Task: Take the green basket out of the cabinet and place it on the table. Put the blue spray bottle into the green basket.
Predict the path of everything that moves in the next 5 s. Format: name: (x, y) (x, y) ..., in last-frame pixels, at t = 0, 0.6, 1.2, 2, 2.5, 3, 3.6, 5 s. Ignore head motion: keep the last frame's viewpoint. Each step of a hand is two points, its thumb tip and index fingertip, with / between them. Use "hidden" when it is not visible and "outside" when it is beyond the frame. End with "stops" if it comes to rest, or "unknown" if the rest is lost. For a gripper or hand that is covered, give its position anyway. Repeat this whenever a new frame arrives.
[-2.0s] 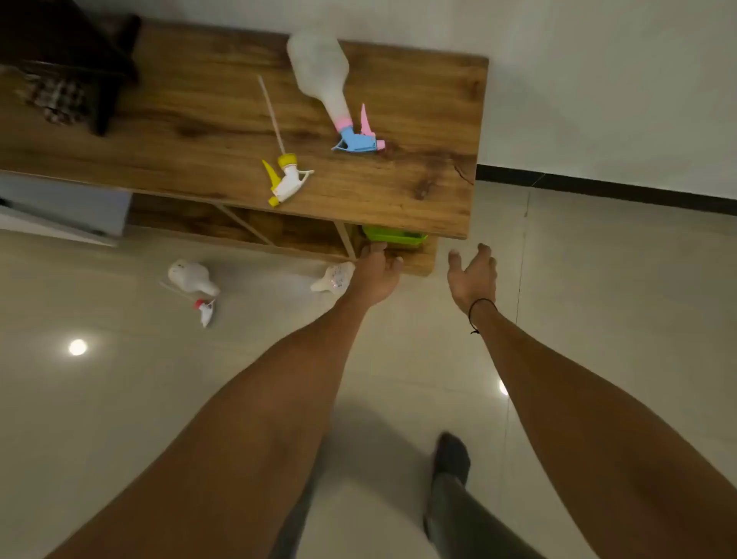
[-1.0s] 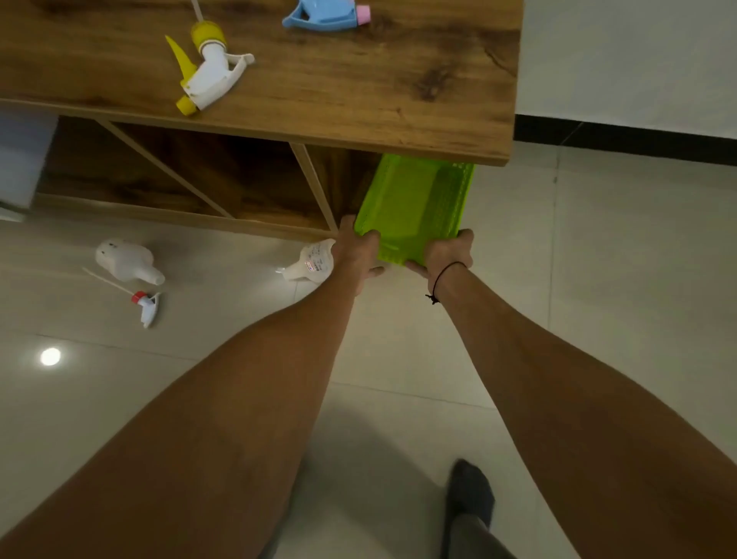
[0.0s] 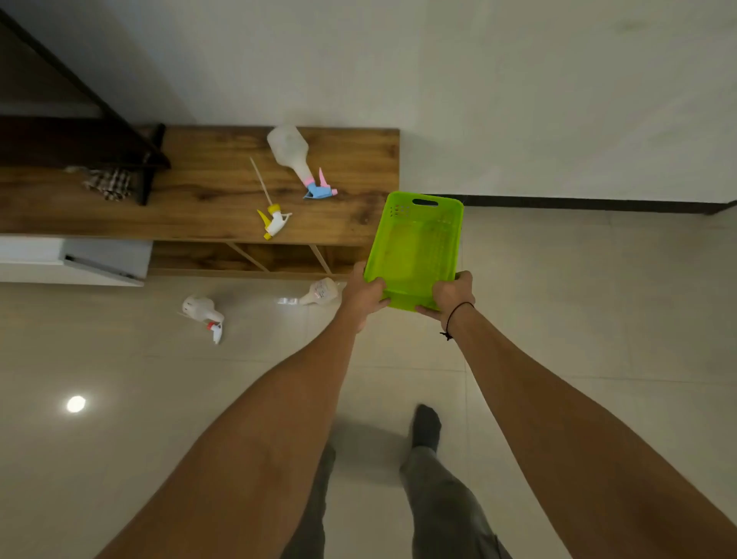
green plastic basket: (415, 250) (377, 184) (371, 173) stops
spray bottle with blue and pink nozzle: (296, 159) (296, 159) (296, 159) (296, 159) (300, 167) (296, 169) (308, 129) (346, 136)
left hand: (381, 285)/(376, 265) (359, 230)/(345, 209) (352, 211)/(343, 198) (312, 184)/(303, 184) (309, 172)/(299, 181) (306, 171)/(296, 179) (318, 124)/(322, 136) (350, 153)/(351, 150)
right hand: (438, 294)/(442, 280) (405, 224)/(400, 211) (393, 212)/(395, 202) (357, 168)/(372, 166) (323, 163)/(338, 161) (334, 172)/(339, 160) (315, 126)/(335, 127) (347, 112)/(350, 108)

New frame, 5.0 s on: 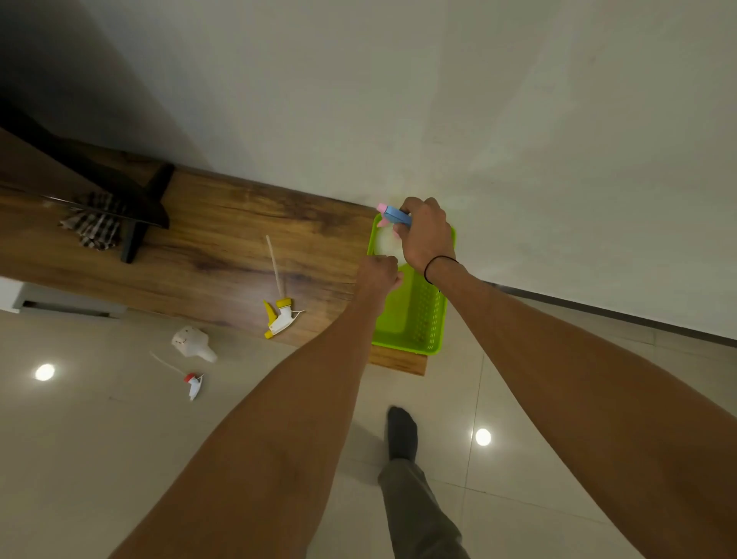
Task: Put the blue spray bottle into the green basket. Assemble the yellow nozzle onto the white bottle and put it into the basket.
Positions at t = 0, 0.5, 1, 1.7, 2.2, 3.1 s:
yellow and white spray nozzle: (282, 315) (282, 315) (282, 315) (271, 312) (188, 356) (226, 365)
left hand: (391, 262)/(393, 262) (365, 258)/(372, 260) (267, 276)/(271, 279) (191, 343)/(199, 341) (140, 364)/(149, 359) (183, 384)/(187, 360)
right hand: (399, 225)/(404, 219) (397, 232)/(414, 209) (289, 280)/(301, 263) (266, 306)/(284, 302) (180, 356)/(190, 342) (224, 368)/(224, 357)

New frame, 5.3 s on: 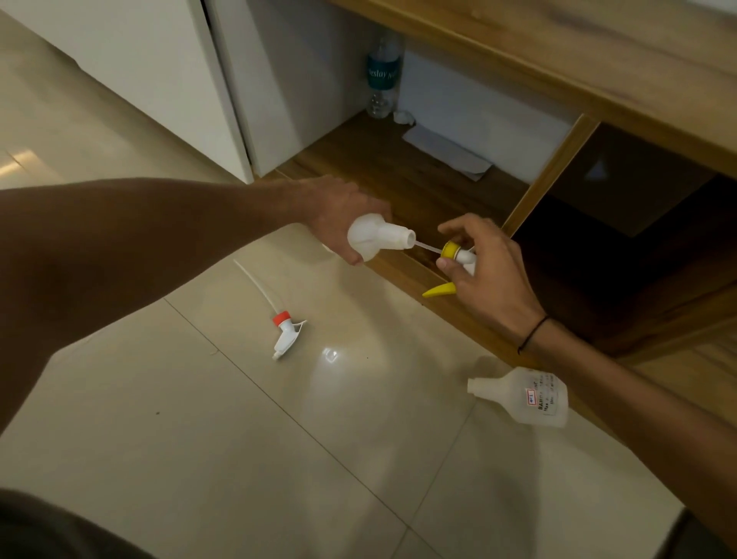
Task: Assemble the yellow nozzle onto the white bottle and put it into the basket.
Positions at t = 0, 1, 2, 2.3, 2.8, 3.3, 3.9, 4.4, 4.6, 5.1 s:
yellow and white spray nozzle: (457, 259) (435, 258) (436, 262) (433, 261) (441, 263) (440, 261) (443, 260) (445, 262) (445, 254) (429, 248)
translucent white bottle: (374, 235) (380, 237) (386, 215) (378, 203) (381, 203) (379, 204) (372, 204) (378, 205) (372, 205) (365, 253)
left hand: (362, 266)/(376, 222) (371, 271)/(392, 227) (387, 244)/(393, 183) (370, 154)/(366, 154) (382, 176)/(373, 167) (366, 232)/(378, 182) (370, 205)/(376, 184) (384, 203)/(382, 180) (379, 180)/(382, 201) (348, 297)/(373, 244)
right hand: (441, 260)/(441, 234) (415, 259)/(427, 249) (427, 233)/(425, 246) (422, 232)/(426, 241) (420, 240)/(431, 234) (430, 231)/(429, 237) (429, 234)/(431, 237) (429, 238)/(434, 242) (432, 225)/(434, 232) (431, 198)/(409, 246)

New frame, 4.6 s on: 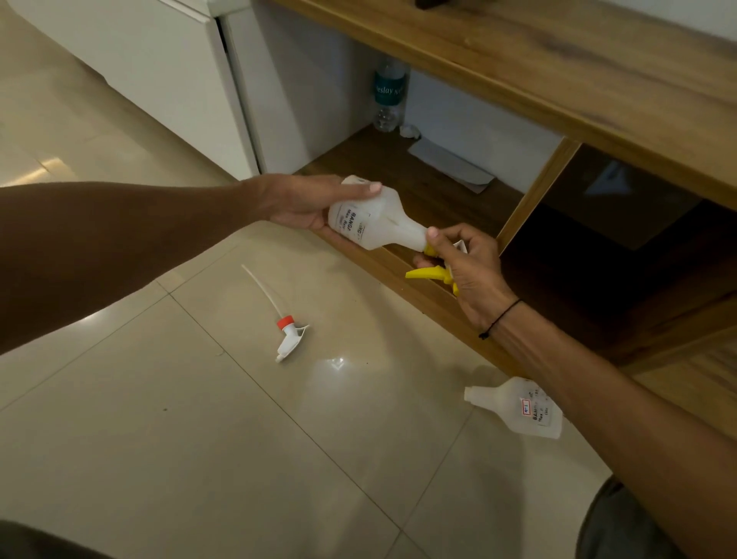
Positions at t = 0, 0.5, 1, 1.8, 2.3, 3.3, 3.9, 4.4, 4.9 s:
yellow and white spray nozzle: (440, 264) (425, 258) (413, 210) (455, 184) (436, 186) (491, 0) hidden hidden outside
translucent white bottle: (372, 217) (365, 262) (373, 267) (395, 266) (394, 267) (460, 175) outside hidden outside
left hand: (377, 194)/(381, 212) (347, 304)/(372, 254) (366, 308)/(390, 273) (389, 291)/(403, 255) (383, 301)/(405, 264) (482, 234)/(443, 152) outside outside outside
right hand: (428, 237)/(430, 243) (426, 211)/(406, 256) (416, 222)/(405, 224) (411, 204)/(398, 210) (396, 211)/(387, 216) (440, 28)/(438, 50) unknown

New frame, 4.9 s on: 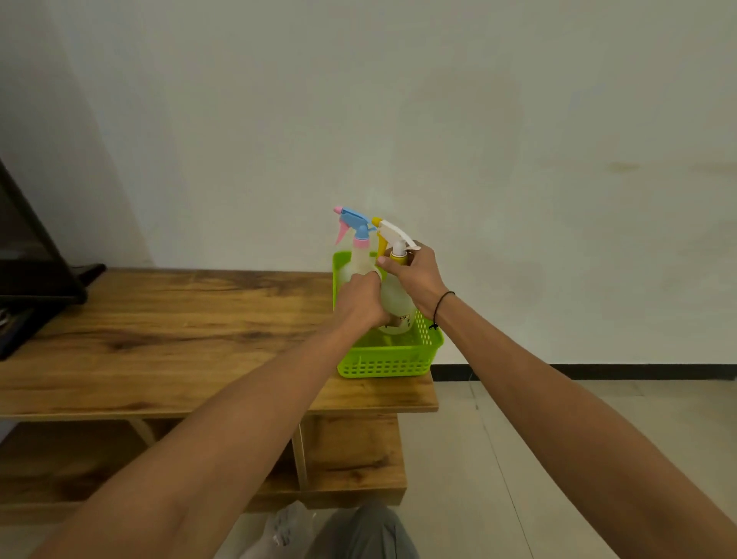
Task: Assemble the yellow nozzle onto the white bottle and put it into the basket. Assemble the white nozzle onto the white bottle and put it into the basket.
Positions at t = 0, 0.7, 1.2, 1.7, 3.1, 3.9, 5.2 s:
white spray nozzle with red collar: outside outside outside outside outside outside (153, 518)
translucent white bottle: (286, 533) (286, 533) (286, 533) (286, 533) outside outside outside
left hand: (403, 321)/(376, 291) (389, 300)/(362, 285) (358, 324)/(344, 334) (298, 450)/(293, 453) outside outside outside
right hand: (378, 264)/(389, 261) (396, 277)/(424, 250) (369, 297)/(380, 289) (311, 433)/(311, 433) outside outside (147, 531)/(156, 516)

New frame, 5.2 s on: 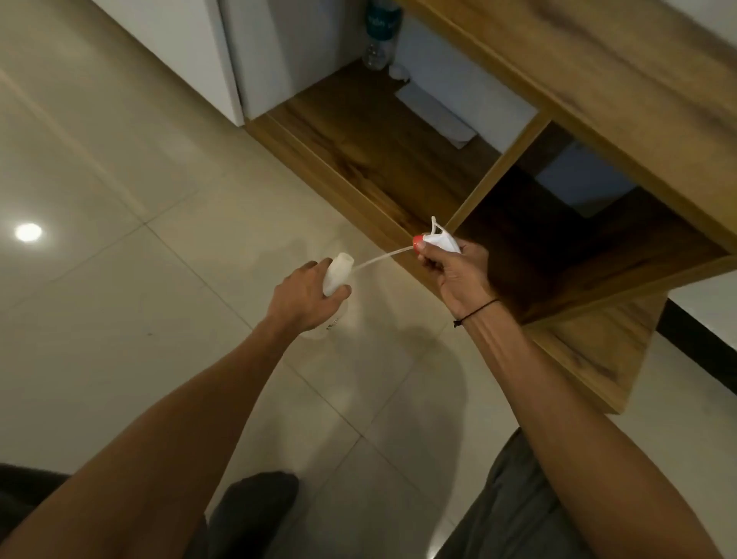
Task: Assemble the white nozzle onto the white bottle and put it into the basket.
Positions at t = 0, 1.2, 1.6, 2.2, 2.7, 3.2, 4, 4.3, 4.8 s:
white spray nozzle with red collar: (435, 241) (533, 248) (512, 253) (520, 273) (537, 275) (534, 277) (566, 275) (573, 279) (627, 283)
translucent white bottle: (332, 286) (401, 288) (434, 278) (436, 302) (445, 305) (481, 285) (476, 272) (473, 266) (494, 252)
left hand: (347, 286)/(330, 280) (415, 293)/(403, 268) (447, 282)/(434, 261) (472, 299)/(463, 283) (485, 302)/(476, 286) (486, 296)/(484, 272) (450, 231)/(442, 237) (464, 240)/(460, 266) (490, 212)/(482, 246)
right hand: (415, 248)/(422, 242) (511, 248)/(518, 252) (488, 253)/(492, 248) (495, 280)/(496, 264) (510, 281)/(512, 264) (503, 276)/(514, 277) (524, 272)/(535, 269) (530, 276)/(534, 273) (566, 269)/(562, 274)

